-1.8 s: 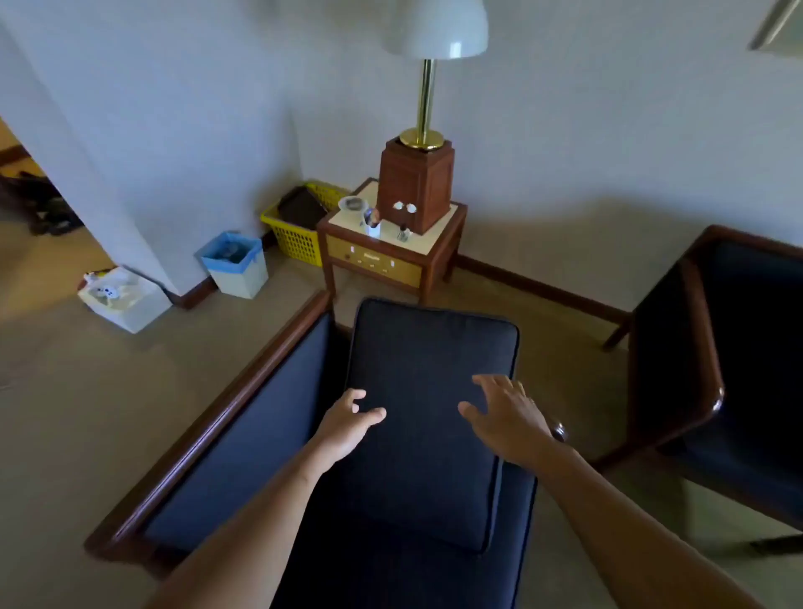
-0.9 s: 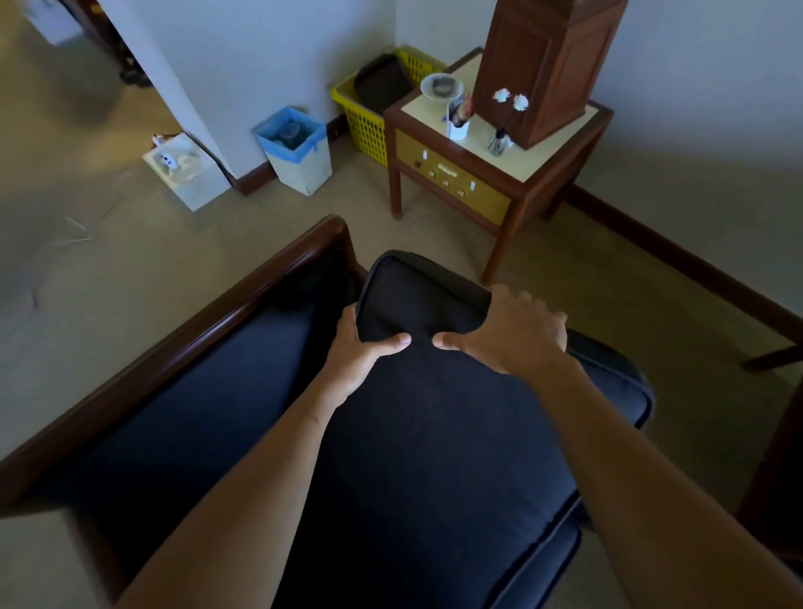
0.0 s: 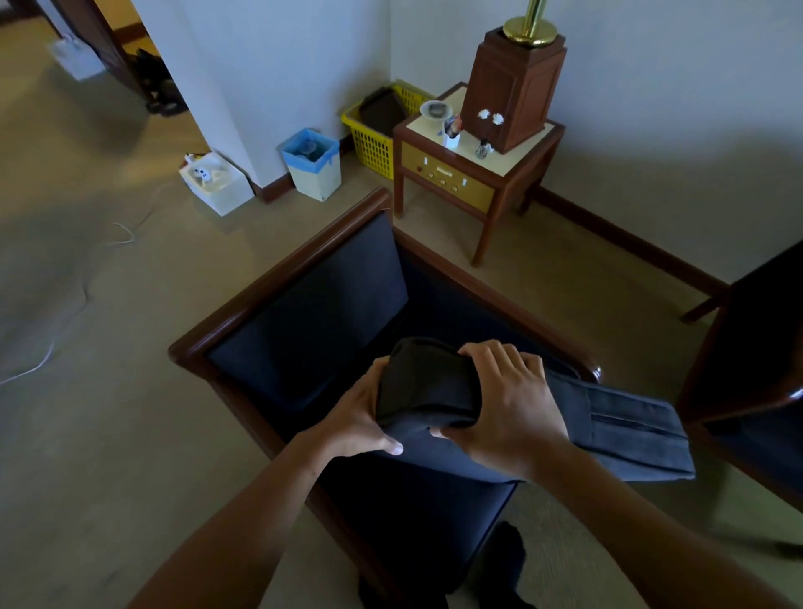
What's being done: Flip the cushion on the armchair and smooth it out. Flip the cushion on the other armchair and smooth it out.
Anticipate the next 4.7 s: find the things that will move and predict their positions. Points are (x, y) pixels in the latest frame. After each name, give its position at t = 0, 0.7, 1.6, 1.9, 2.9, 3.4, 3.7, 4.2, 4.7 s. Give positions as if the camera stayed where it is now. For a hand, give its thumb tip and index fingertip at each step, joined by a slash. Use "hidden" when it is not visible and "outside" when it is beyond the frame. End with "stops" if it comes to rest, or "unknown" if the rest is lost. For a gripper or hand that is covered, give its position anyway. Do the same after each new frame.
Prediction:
dark rectangular cushion: (502, 427) (453, 406) (420, 374) (383, 352) (345, 322) (330, 328) (330, 328) hidden hidden
left hand: (401, 450)/(405, 367) (508, 404)/(498, 350) (293, 401)/(289, 403) (262, 399)/(249, 398) (213, 354)/(203, 364) (395, 276)/(372, 263) (621, 249)/(588, 235) outside outside
right hand: (431, 431)/(458, 359) (593, 404)/(578, 329) (516, 288)/(518, 287) (463, 240)/(466, 241) (386, 213)/(401, 211) (481, 244)/(483, 224) (691, 256)/(699, 231) outside outside

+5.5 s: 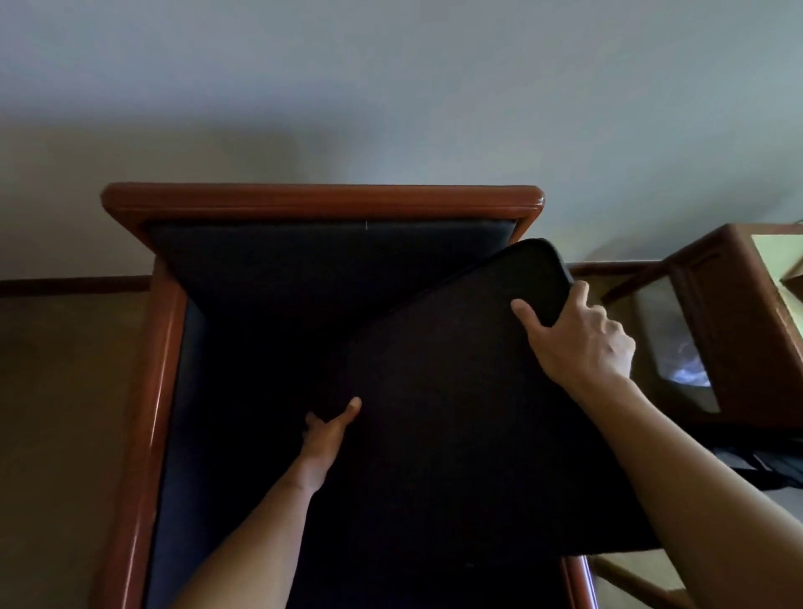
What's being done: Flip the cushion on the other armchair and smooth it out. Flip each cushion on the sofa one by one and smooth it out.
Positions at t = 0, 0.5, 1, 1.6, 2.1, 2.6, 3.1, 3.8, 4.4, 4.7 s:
dark rectangular cushion: (477, 421) (464, 448) (400, 409) (362, 459) (355, 432) (342, 300) (334, 281) (320, 360) hidden hidden
left hand: (360, 395)/(314, 408) (330, 407)/(312, 417) outside/(72, 340) (103, 438)/(126, 421) (158, 373)/(145, 359) (158, 248)/(141, 241) (177, 232)/(167, 230) (560, 413)/(552, 343) outside outside
right hand: (521, 300)/(583, 294) (509, 313)/(570, 311) (739, 302)/(635, 312) (542, 408)/(547, 419) (546, 368)/(558, 375) (527, 244)/(537, 257) (484, 233)/(506, 251) (670, 469)/(697, 410) outside outside

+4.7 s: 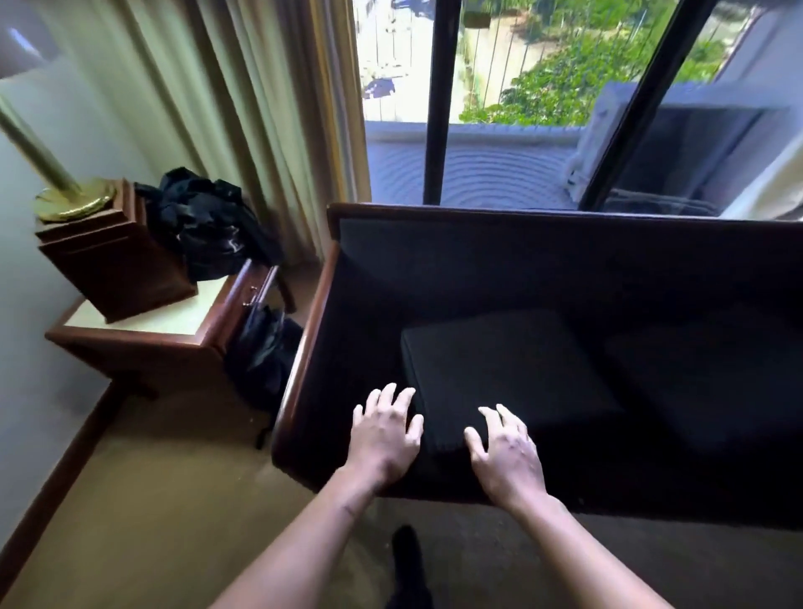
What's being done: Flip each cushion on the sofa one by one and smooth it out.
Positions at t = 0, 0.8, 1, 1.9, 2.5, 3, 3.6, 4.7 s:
dark rectangular cushion: (504, 377) (506, 377) (508, 372) (533, 348) (521, 366) (473, 339) (426, 292) (423, 295)
left hand: (420, 412)/(408, 383) (450, 401)/(428, 421) (451, 394)/(437, 412) (448, 306)/(423, 320) (479, 361)/(475, 321) (426, 331)/(426, 296) (380, 256)/(386, 229) (345, 224)/(335, 232)
right hand: (469, 430)/(481, 409) (533, 396)/(527, 409) (533, 395)/(532, 400) (517, 359)/(546, 310) (589, 361)/(563, 322) (544, 306)/(519, 280) (460, 257)/(456, 232) (499, 229)/(516, 234)

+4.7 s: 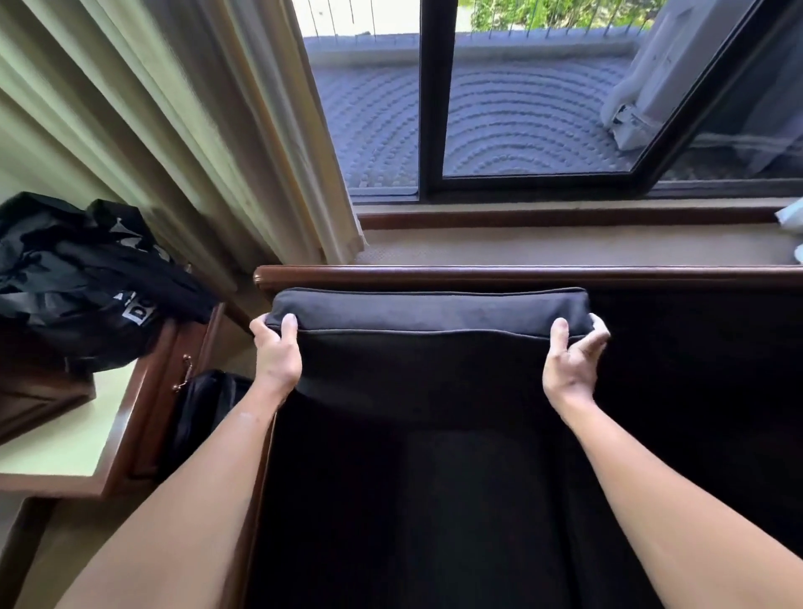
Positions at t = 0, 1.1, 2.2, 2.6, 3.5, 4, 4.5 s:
dark rectangular cushion: (427, 358) (355, 321) stops
dark rectangular cushion: outside outside (772, 479) outside outside (730, 526) (720, 513)
left hand: (288, 317)/(276, 323) outside outside/(775, 505) outside outside outside outside
right hand: (560, 321)/(586, 321) outside outside outside outside outside outside

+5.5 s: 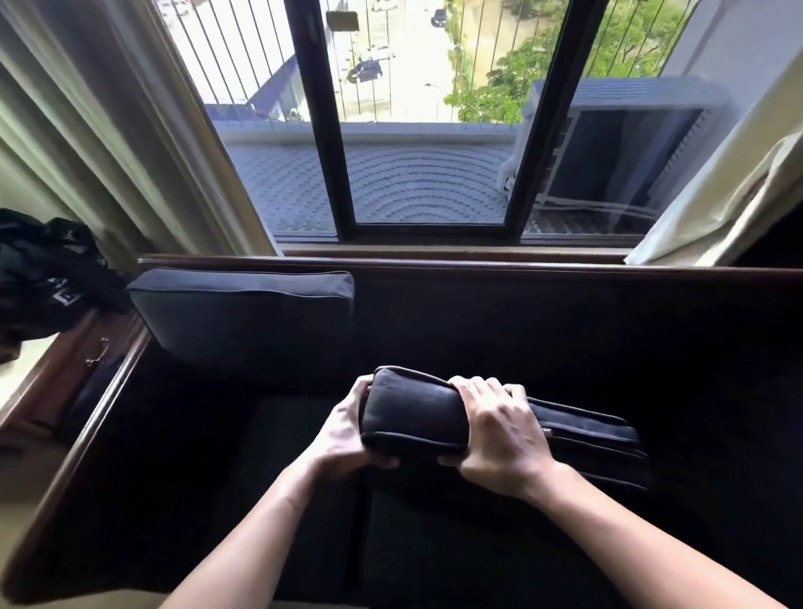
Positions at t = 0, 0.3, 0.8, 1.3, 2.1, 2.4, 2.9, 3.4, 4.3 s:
dark rectangular cushion: (496, 446) (507, 444) (525, 449) (536, 439) (506, 386) (483, 331) (460, 331) (450, 340) (450, 340)
left hand: (392, 468)/(389, 388) (558, 456)/(540, 369) (646, 458)/(624, 390) (483, 414)/(450, 398) (401, 346)/(387, 341) (384, 278)/(374, 278) (367, 282)/(358, 282) (423, 307)/(401, 299) (718, 459)/(677, 440)
right hand: (441, 462)/(453, 386) (601, 476)/(608, 378) (700, 465)/(674, 403) (664, 394)/(671, 390) (633, 354)/(631, 360) (602, 301)/(601, 306) (561, 297)/(564, 307) (548, 304)/(567, 303) outside

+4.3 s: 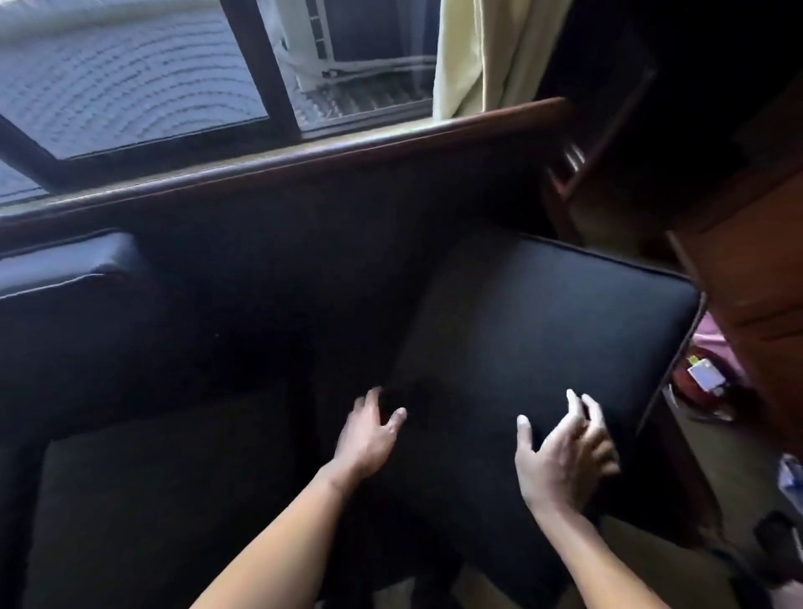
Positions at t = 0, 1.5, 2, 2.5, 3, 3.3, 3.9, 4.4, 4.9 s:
dark rectangular cushion: (533, 383) (450, 358) (419, 368) (393, 366) (394, 345) (401, 294) (409, 256) (400, 278) (454, 255)
left hand: (404, 406)/(379, 385) (353, 365)/(378, 376) (112, 320)/(147, 311) (173, 337)/(167, 324) (177, 314)/(177, 306) (169, 265)/(176, 266) (237, 202)/(238, 213) (246, 205)/(241, 229) (134, 280)/(130, 282)
right hand: (522, 426)/(570, 402) (440, 382)/(504, 347) (367, 396)/(345, 359) (453, 372)/(464, 341) (560, 319)/(566, 316) (564, 223)/(573, 226) (552, 128)/(558, 134) (554, 178)/(567, 187) (298, 269)/(300, 228)

